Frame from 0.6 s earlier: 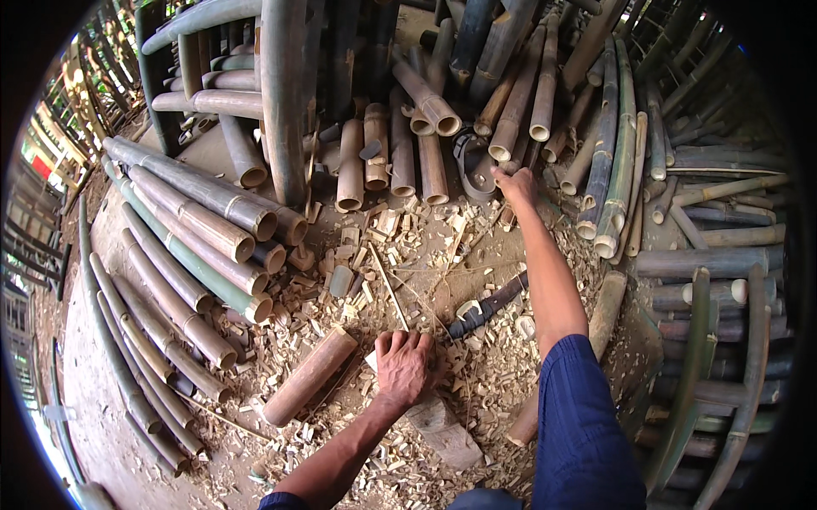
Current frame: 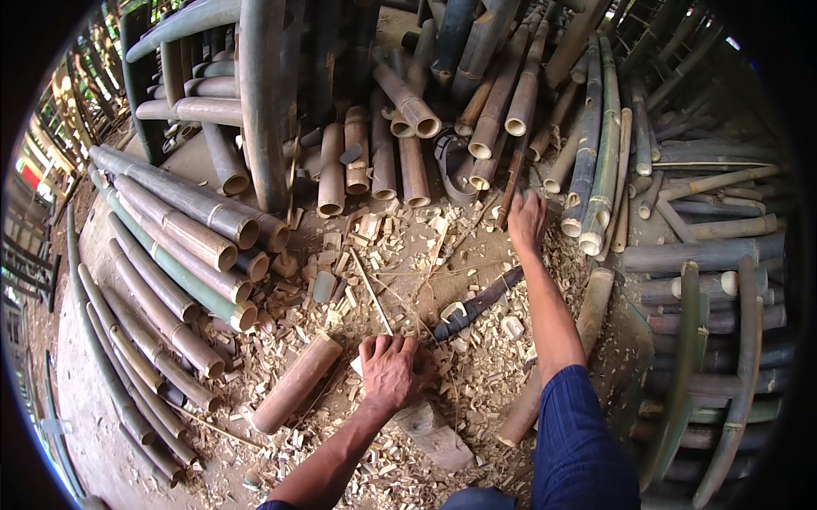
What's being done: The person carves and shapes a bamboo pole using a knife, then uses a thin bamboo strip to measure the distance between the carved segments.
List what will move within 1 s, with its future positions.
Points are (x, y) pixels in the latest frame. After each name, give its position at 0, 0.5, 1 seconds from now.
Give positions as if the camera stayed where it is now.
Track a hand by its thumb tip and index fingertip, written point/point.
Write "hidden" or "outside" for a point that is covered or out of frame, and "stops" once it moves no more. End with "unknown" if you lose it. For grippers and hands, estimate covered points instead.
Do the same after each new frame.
left hand: (429, 362)/(412, 349) (418, 360)/(405, 349) (416, 354)/(398, 342)
right hand: (515, 194)/(526, 193) (507, 220)/(521, 218) (471, 246)/(475, 231)

